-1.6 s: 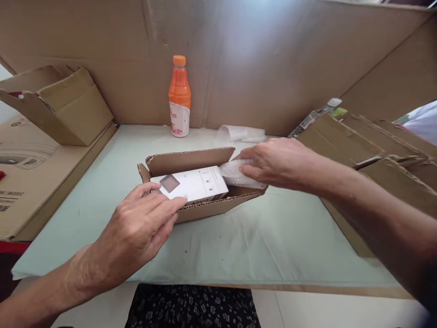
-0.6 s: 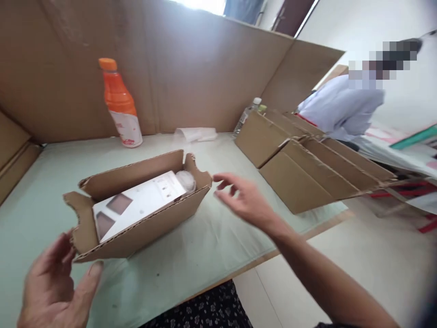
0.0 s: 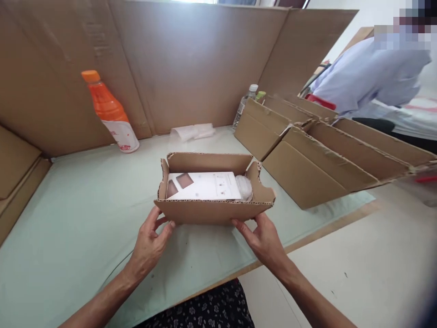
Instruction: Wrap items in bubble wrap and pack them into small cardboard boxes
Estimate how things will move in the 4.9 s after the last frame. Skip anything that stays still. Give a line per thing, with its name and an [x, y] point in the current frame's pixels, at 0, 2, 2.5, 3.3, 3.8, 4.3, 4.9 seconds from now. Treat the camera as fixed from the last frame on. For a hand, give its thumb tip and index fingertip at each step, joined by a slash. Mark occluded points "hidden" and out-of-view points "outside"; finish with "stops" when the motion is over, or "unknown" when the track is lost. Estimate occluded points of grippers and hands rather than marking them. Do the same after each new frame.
small cardboard box with white carton: [212, 193] [248, 132] stops
small cardboard box with snack packets: [14, 162] [14, 162] outside [59, 208] [103, 145] stops
long strip of bubble wrap: [193, 132] [193, 132] [193, 132] [193, 132] [193, 132] [182, 136] [173, 183]
left hand: [173, 218]/[173, 204] [92, 190]/[91, 178] outside [62, 253]/[55, 243] [100, 176]/[94, 168] [103, 182]/[88, 175] [135, 211]/[131, 197]

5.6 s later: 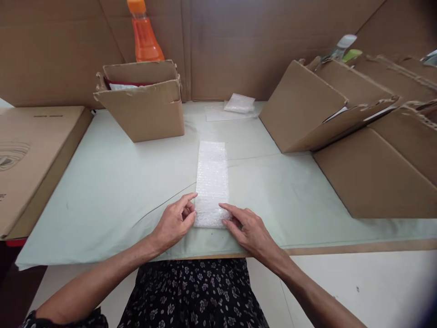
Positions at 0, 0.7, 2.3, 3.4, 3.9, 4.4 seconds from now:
small cardboard box with snack packets: [143, 102] [143, 102] [143, 102] [161, 163] [169, 164] [172, 165]
long strip of bubble wrap: [212, 184] [207, 184] [203, 206] [196, 102] [149, 161] [160, 166]
left hand: [193, 212]/[198, 195] [195, 208]/[199, 195] [196, 208]/[190, 184] [106, 182]/[90, 144] [107, 184]/[84, 151] [113, 193]/[103, 175]
right hand: [227, 217]/[220, 204] [225, 213]/[220, 204] [213, 214]/[210, 192] [195, 112]/[204, 105] [163, 160]/[165, 168] [224, 154]/[227, 153]

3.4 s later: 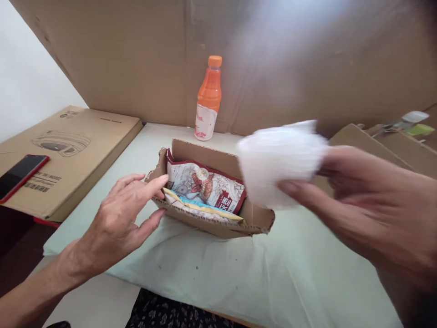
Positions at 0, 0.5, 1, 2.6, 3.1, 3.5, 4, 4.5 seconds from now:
small cardboard box with white carton: [355, 144] [355, 144] [355, 144] [355, 144] [355, 144] [355, 144] [355, 144] outside
small cardboard box with snack packets: [206, 196] [209, 196] [210, 196] [65, 99] [97, 102] [113, 103] stops
long strip of bubble wrap: [280, 164] [189, 186] [198, 194] hidden hidden hidden hidden hidden
left hand: [162, 206]/[175, 178] [158, 206]/[164, 181] [148, 208]/[144, 187] [96, 144]/[39, 121] unknown
right hand: [283, 176]/[282, 165] [203, 190]/[203, 197] [279, 209]/[277, 205] [168, 175]/[167, 160] [172, 181]/[167, 178] [167, 193]/[167, 187] [363, 181]/[377, 164] [401, 253]/[386, 245]

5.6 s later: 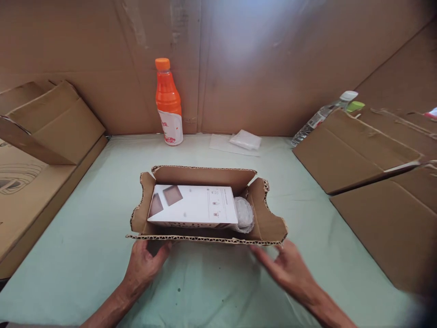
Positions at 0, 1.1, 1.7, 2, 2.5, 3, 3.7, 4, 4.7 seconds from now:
small cardboard box with white carton: [205, 210] [206, 209] [211, 208] [213, 207] [215, 207] [202, 202] [206, 185] [210, 183] [247, 184]
rolled piece of bubble wrap: [243, 215] [241, 210] [249, 198] [253, 192] [219, 135] stops
left hand: [168, 238]/[163, 233] [166, 241]/[161, 233] [167, 240]/[164, 222] [169, 240]/[164, 226] [166, 240]/[162, 222] [176, 233]/[170, 211] [182, 214]/[173, 204] [194, 213]/[184, 203] [225, 195]/[218, 189]
right hand: [257, 240]/[249, 222] [258, 211]/[266, 219] [239, 198]/[245, 208] [257, 182]/[272, 189] [264, 189]/[252, 187] [231, 227]/[232, 225] [235, 211]/[237, 198] [248, 212]/[250, 199] [291, 237]/[296, 210]

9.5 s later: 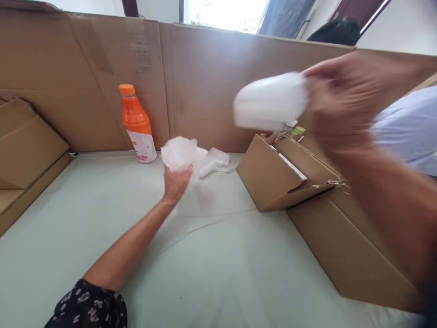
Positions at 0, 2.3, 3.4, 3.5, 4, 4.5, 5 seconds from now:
small cardboard box with white carton: [280, 175] [252, 246] [119, 162] [117, 164] [125, 164] [125, 164] [116, 163]
bubble wrap sheet: [180, 154] [169, 158] [169, 158] [174, 156] [189, 157] [205, 205] [192, 208]
left hand: [193, 167]/[181, 154] [173, 287]/[183, 243] [106, 187]/[93, 175] [106, 188]/[94, 177] [111, 187]/[100, 175] [105, 187]/[92, 177] [101, 188]/[86, 177]

